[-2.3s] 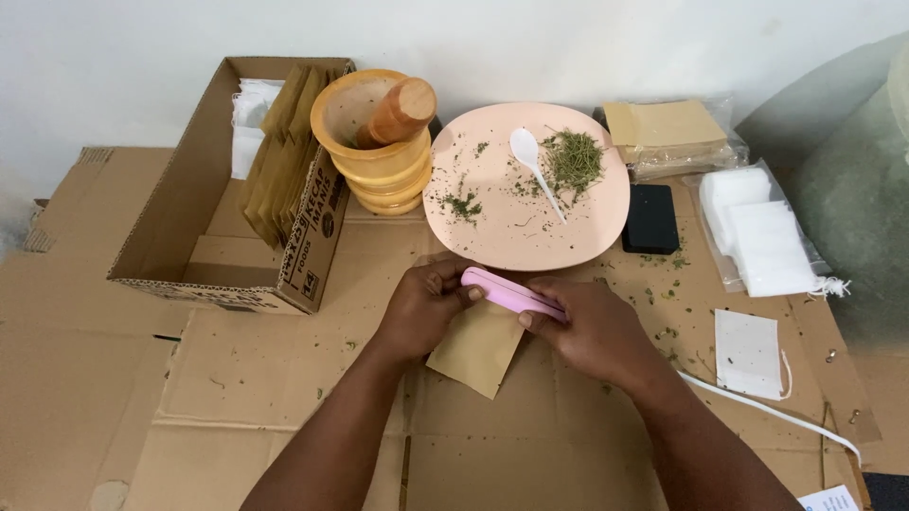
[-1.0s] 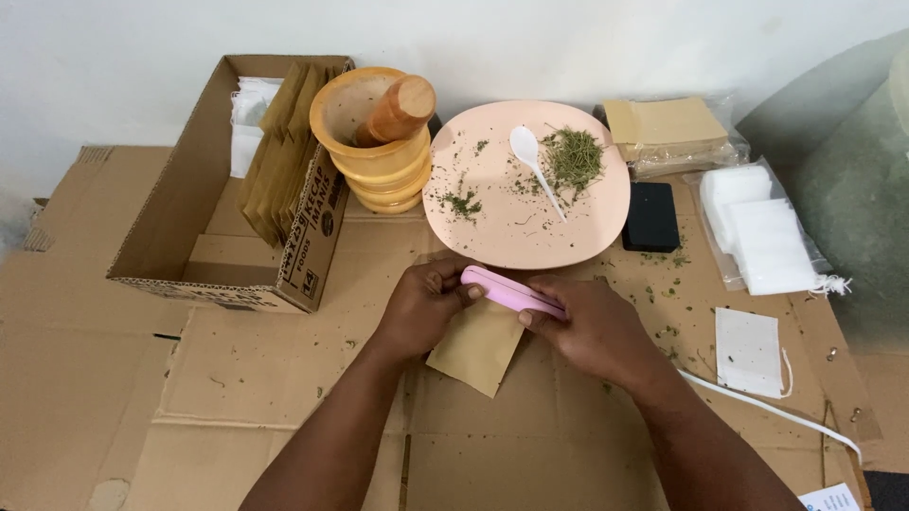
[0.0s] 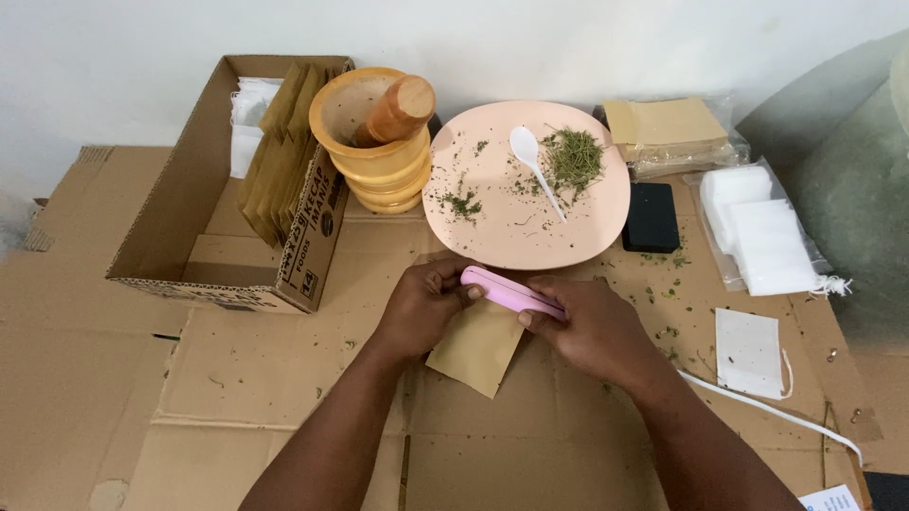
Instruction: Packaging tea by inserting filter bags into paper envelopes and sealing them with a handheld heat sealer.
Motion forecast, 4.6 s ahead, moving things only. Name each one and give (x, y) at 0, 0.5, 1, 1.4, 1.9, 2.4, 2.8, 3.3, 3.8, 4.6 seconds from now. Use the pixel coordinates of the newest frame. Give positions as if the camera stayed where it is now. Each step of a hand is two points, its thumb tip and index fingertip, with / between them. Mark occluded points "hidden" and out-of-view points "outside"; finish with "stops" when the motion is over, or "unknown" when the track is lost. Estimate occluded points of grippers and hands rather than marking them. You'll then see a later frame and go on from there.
pink handheld heat sealer: (548, 307) (546, 307) (555, 300) (562, 296) (573, 274) (701, 235) (697, 234) (694, 235) stops
brown paper envelope: (480, 342) (478, 341) (486, 329) (491, 321) (494, 307) (494, 303) (496, 302) (495, 302) (496, 303) (509, 288)
left hand: (484, 283)/(489, 259) (483, 283)/(488, 260) (494, 297)/(490, 248) (498, 305)/(493, 253) (494, 308)/(489, 258) (488, 302)/(489, 259) (488, 301)/(490, 259) (488, 301)/(489, 260) (491, 302)/(489, 254) (486, 293)/(471, 242)
right hand: (531, 307)/(526, 286) (532, 312)/(521, 291) (529, 302)/(526, 280) (539, 301)/(532, 277) (554, 284)/(557, 243) (678, 237)/(706, 231) (681, 241)/(713, 215) (687, 243)/(703, 223) (542, 279)/(550, 252) (540, 277)/(541, 292)

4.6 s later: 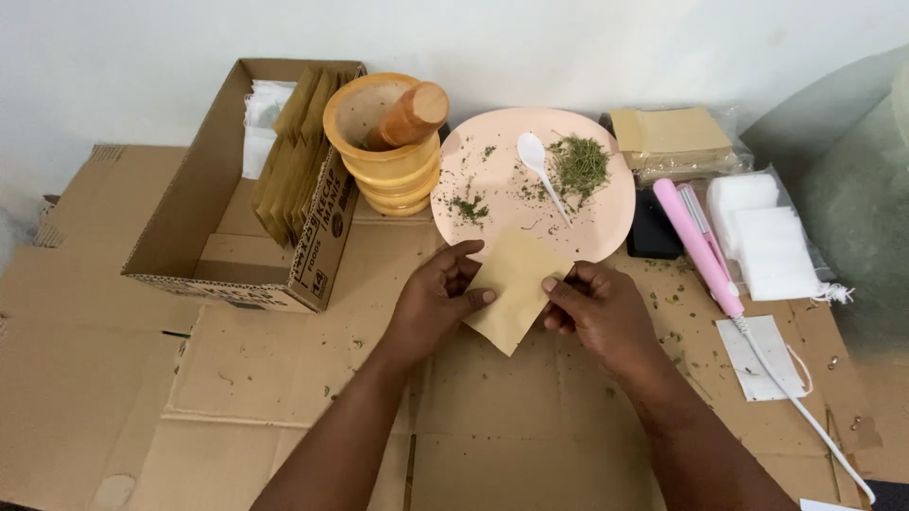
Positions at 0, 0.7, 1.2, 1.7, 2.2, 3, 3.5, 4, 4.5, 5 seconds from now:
brown paper envelope: (516, 291) (527, 275) (492, 248) (300, 212) (198, 182) (268, 195) (281, 194) stops
left hand: (493, 296)/(478, 245) (527, 337)/(515, 272) (496, 299)/(480, 246) (281, 264)/(291, 225) (177, 204)/(198, 189) (254, 170)/(283, 181) (262, 178)/(270, 191) (266, 179)/(253, 195) (278, 187)/(280, 192) (259, 156)/(289, 168)
right hand: (546, 281)/(547, 295) (558, 268)/(561, 284) (568, 252)/(552, 271) (564, 260)/(552, 270) (564, 265)/(553, 270) stops

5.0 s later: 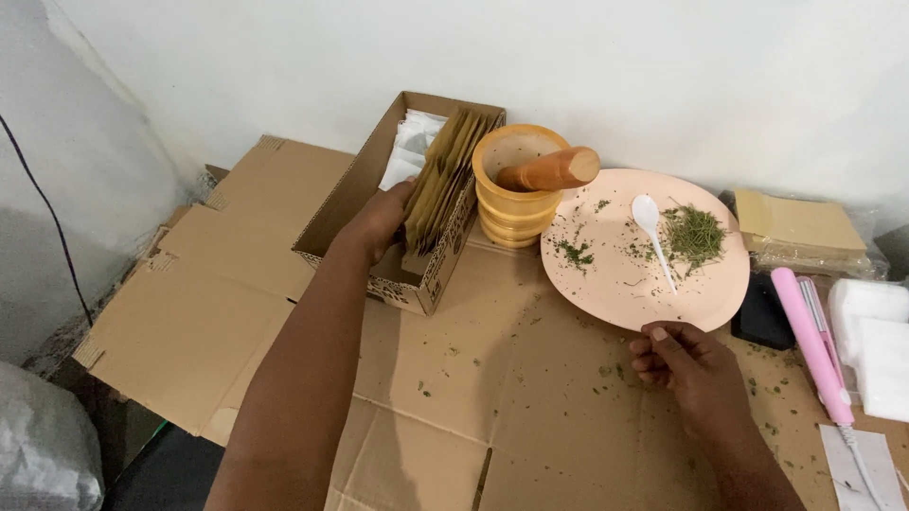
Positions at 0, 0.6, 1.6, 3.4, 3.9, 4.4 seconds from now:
left hand: (414, 176)/(427, 188) (412, 171)/(405, 183) (401, 156)/(393, 177) (393, 156)/(400, 165) (398, 165)/(407, 162) (396, 166)/(405, 170)

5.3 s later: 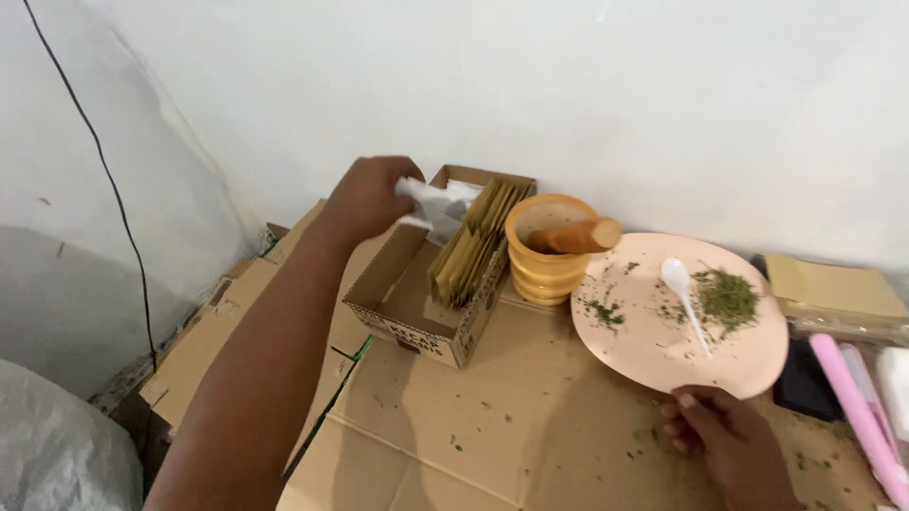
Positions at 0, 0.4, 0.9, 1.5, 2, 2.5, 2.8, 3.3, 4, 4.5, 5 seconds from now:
pink handheld heat sealer: (862, 409) (862, 409) (862, 409) (862, 409) (846, 412) (884, 426) (786, 424) (711, 431) (678, 430) stops
white tea filter bag: (432, 207) (578, 383) (609, 414) (601, 386) (584, 373) (591, 381) (592, 383) (593, 389) (595, 400) stops
left hand: (410, 208)/(421, 190) (563, 379)/(583, 351) (610, 408)/(617, 375) (601, 399)/(599, 386) (577, 376)/(574, 383) (579, 379)/(576, 389) (580, 382)/(582, 387) (581, 383)/(586, 380) (588, 392)/(592, 389) stops
right hand: (686, 398)/(674, 402) (662, 419)/(663, 391) (636, 426)/(629, 412) (683, 402)/(685, 387) (821, 430)/(865, 401) (852, 440)/(865, 412) (762, 456)/(768, 398) (692, 452)/(687, 394) (661, 439)/(657, 402) stops

